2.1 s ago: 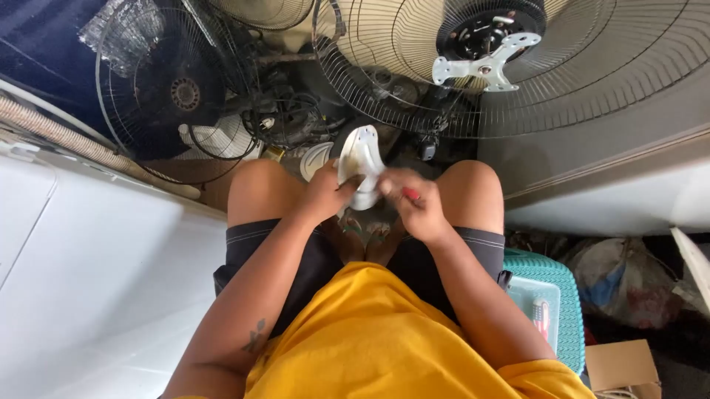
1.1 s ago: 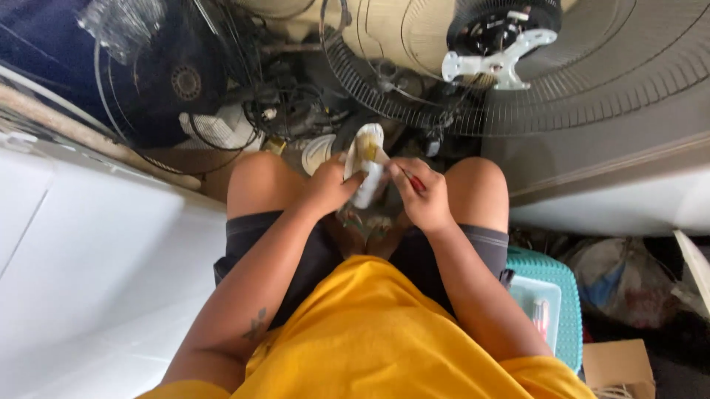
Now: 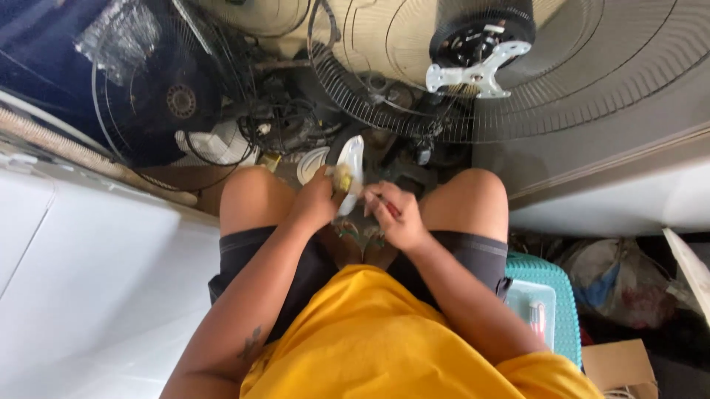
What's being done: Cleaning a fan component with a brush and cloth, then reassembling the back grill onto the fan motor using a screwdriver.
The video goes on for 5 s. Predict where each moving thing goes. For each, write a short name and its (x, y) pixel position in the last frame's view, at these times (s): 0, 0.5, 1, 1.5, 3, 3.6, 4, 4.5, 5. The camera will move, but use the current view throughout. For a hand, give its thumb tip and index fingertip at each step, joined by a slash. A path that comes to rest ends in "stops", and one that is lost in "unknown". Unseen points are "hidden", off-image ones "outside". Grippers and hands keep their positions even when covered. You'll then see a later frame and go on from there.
curved silver-white fan blade: (351, 174) (347, 173) (354, 170) (361, 163) (354, 172) (357, 179) (356, 181) (361, 179) (363, 184)
paintbrush with red-tipped handle: (367, 194) (360, 188) (376, 177) (393, 168) (361, 193) (371, 186) (370, 182) (373, 168) (381, 168)
small off-white cloth: (330, 171) (328, 170) (334, 172) (345, 175) (334, 171) hidden hidden hidden hidden
left hand: (346, 183)/(327, 166) (340, 179)/(324, 162) (351, 179)/(335, 161) (364, 180)/(349, 169) (347, 183)/(328, 160) (358, 184)/(348, 179) (363, 185)/(349, 177) (361, 180)/(356, 173) (365, 190)/(349, 173)
right hand: (367, 196)/(361, 196) (369, 199)/(360, 204) (388, 192)/(375, 191) (401, 174)/(388, 179) (371, 204)/(363, 213) (384, 194)/(371, 199) (385, 194)/(372, 206) (383, 177)/(369, 183) (392, 180)/(381, 183)

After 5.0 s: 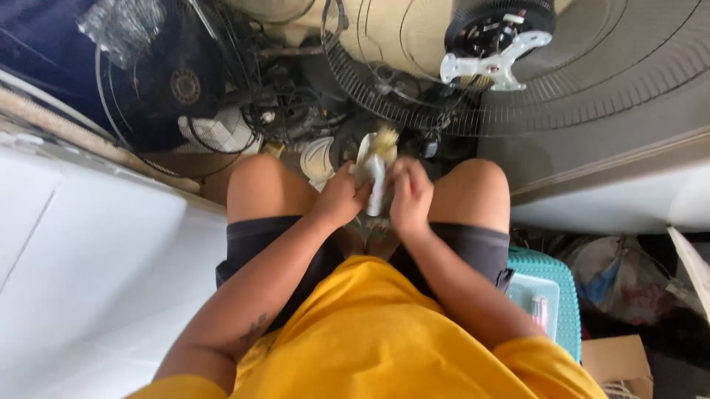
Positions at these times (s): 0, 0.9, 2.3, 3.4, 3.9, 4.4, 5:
curved silver-white fan blade: (372, 174) (367, 172) (357, 166) (355, 165) (362, 175) (367, 178) (359, 163)
paintbrush with red-tipped handle: (392, 158) (382, 170) (371, 182) (367, 181) (376, 166) (381, 160) (368, 180)
small off-white cloth: hidden (346, 168) (338, 163) hidden hidden (345, 170) (342, 190)
left hand: (373, 180)/(357, 163) (367, 177)/(351, 169) (361, 177)/(343, 166) (360, 179)/(351, 180) (371, 181)/(356, 184) (376, 176)/(360, 180) (358, 177)/(350, 169)
right hand: (402, 171)/(391, 174) (390, 186)/(376, 194) (377, 189)/(366, 195) (380, 194)/(367, 197) (390, 180)/(377, 180) (388, 165)/(378, 173) (381, 197)/(372, 209)

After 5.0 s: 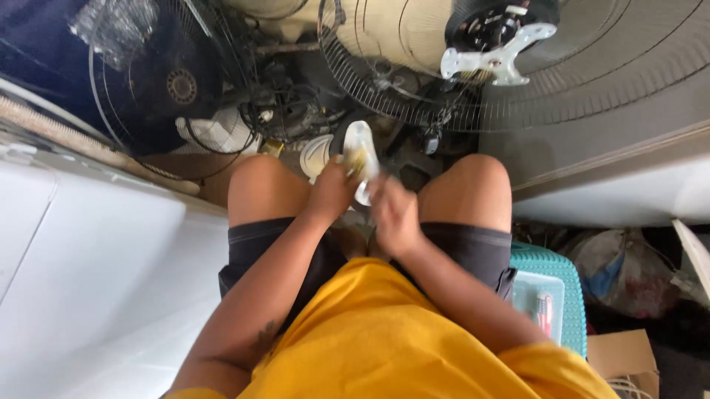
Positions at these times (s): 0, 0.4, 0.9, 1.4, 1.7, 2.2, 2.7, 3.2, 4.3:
curved silver-white fan blade: (361, 162) (361, 152) (350, 131) (351, 135) (354, 132) (351, 134) (361, 117) (426, 121) (427, 123)
paintbrush with red-tipped handle: (371, 181) (413, 152) (419, 159) (366, 193) (371, 184) (392, 170) (401, 176) (458, 183) (474, 181)
small off-white cloth: (344, 190) (342, 205) (341, 193) (342, 198) (348, 194) (351, 194) (352, 192) (404, 192) (396, 188)
left hand: (360, 176)/(352, 168) (353, 156)/(348, 169) (342, 143)/(338, 171) (352, 144)/(340, 139) (350, 143)/(344, 133) (344, 148)/(339, 136) (353, 135)/(353, 122) (424, 129)/(414, 116) (430, 138)/(406, 133)
right hand: (384, 197)/(374, 210) (417, 153)/(405, 151) (420, 165)/(413, 160) (372, 214)/(369, 215) (370, 198)/(365, 197) (394, 184)/(391, 183) (421, 184)/(401, 186) (444, 189)/(461, 187) (469, 180)/(472, 164)

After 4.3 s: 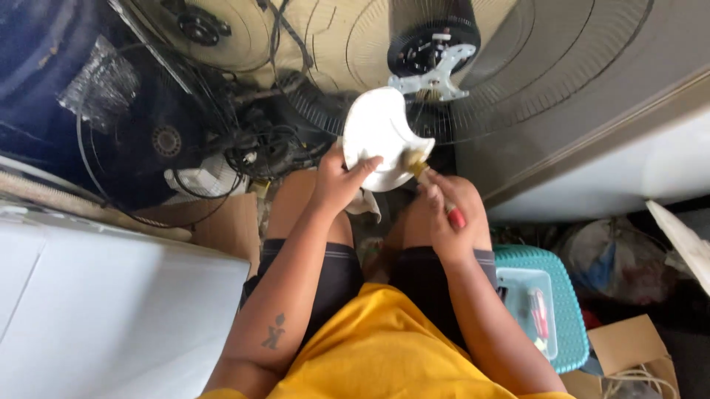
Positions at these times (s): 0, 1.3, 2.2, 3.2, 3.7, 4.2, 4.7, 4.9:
curved silver-white fan blade: (382, 142) (381, 136) (375, 141) (377, 145) (370, 142) (361, 138) (361, 139) (348, 134)
paintbrush with red-tipped handle: (432, 187) (402, 200) (393, 209) (431, 167) (434, 178) (427, 174) (381, 222) (422, 194)
left hand: (386, 154)/(366, 153) (386, 152)/(375, 148) (379, 157)/(367, 144) (380, 161)/(371, 152) (375, 158)/(364, 152) (364, 144)/(359, 153) (345, 132)/(342, 133) (334, 130)/(330, 132)
right hand: (427, 187)/(427, 173) (401, 204)/(401, 205) (399, 210)/(413, 228) (423, 175)/(429, 186) (431, 176)/(426, 180) (415, 193)/(416, 209) (384, 226)/(382, 233) (427, 200)/(411, 198)

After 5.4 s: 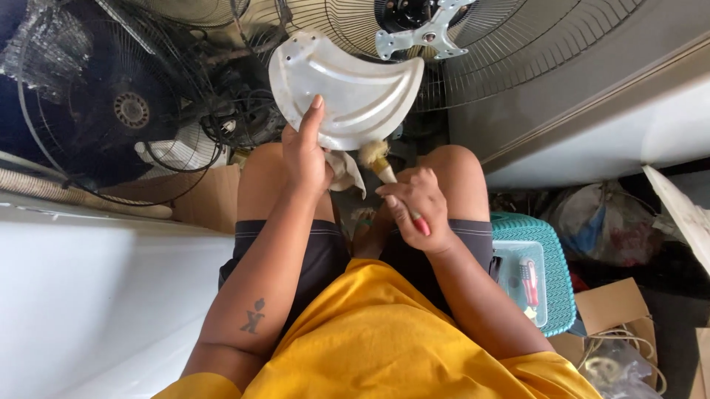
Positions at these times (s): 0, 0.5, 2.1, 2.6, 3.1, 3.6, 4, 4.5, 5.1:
curved silver-white fan blade: (343, 96) (350, 95) (364, 105) (365, 110) (360, 97) (346, 98) (402, 141) (404, 145) (424, 105)
paintbrush with red-tipped handle: (393, 184) (425, 160) (459, 144) (466, 153) (361, 208) (464, 144) (487, 131) (462, 157) (436, 184)
small off-white cloth: (344, 173) (349, 173) (342, 177) (343, 181) (354, 171) (348, 175) (365, 143) (373, 151) hidden
left hand: (320, 92)/(322, 103) (333, 99)/(336, 115) (343, 102)/(343, 124) (343, 109)/(340, 121) (341, 100)/(338, 110) (331, 105)/(338, 122) (384, 160)/(365, 142) (381, 155)/(370, 138) (430, 177)/(409, 139)
right hand: (396, 193)/(388, 197) (416, 178)/(402, 178) (467, 149)/(449, 152) (462, 164)/(448, 161) (370, 224)/(357, 209) (455, 152)/(451, 154) (479, 148)/(484, 121) (437, 164)/(426, 165) (427, 159)/(414, 166)

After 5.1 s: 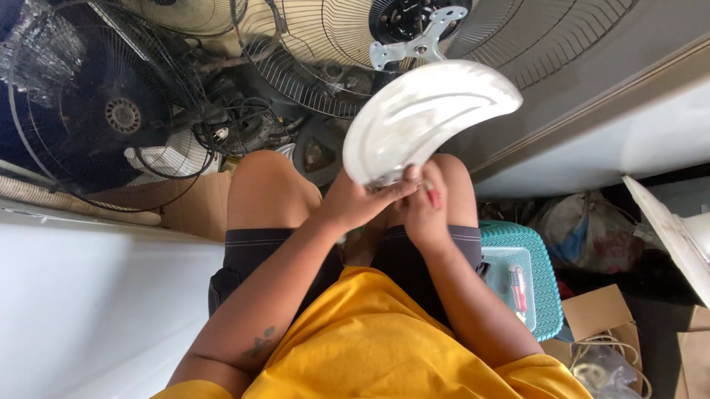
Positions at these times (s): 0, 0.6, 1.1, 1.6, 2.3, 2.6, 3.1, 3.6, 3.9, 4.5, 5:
curved silver-white fan blade: (419, 114) (410, 114) (403, 122) (410, 134) (400, 120) (403, 127) (402, 127) (400, 121) (396, 117) (384, 109) (386, 103)
paintbrush with red-tipped handle: (429, 191) (490, 153) (394, 193) (474, 136) (409, 186) (417, 183) (414, 183) (433, 165) (431, 168) (402, 181) (444, 143)
left hand: (425, 182)/(404, 146) (394, 168)/(368, 189) (383, 179)/(372, 156) (398, 185)/(384, 166) (386, 183)/(374, 157) (383, 171)/(378, 149) (387, 177)/(374, 171) (382, 170)/(374, 148) (380, 171)/(373, 140) (371, 168)/(362, 136) (371, 164)/(366, 174)
right hand: (421, 166)/(408, 174) (463, 189)/(482, 178) (387, 207)/(396, 203) (373, 203)/(395, 201) (413, 201)/(420, 185) (397, 206)/(412, 188) (416, 185)/(422, 198) (449, 158)/(457, 156) (422, 180)/(432, 183) (408, 185)/(412, 186) (432, 172)/(435, 175)

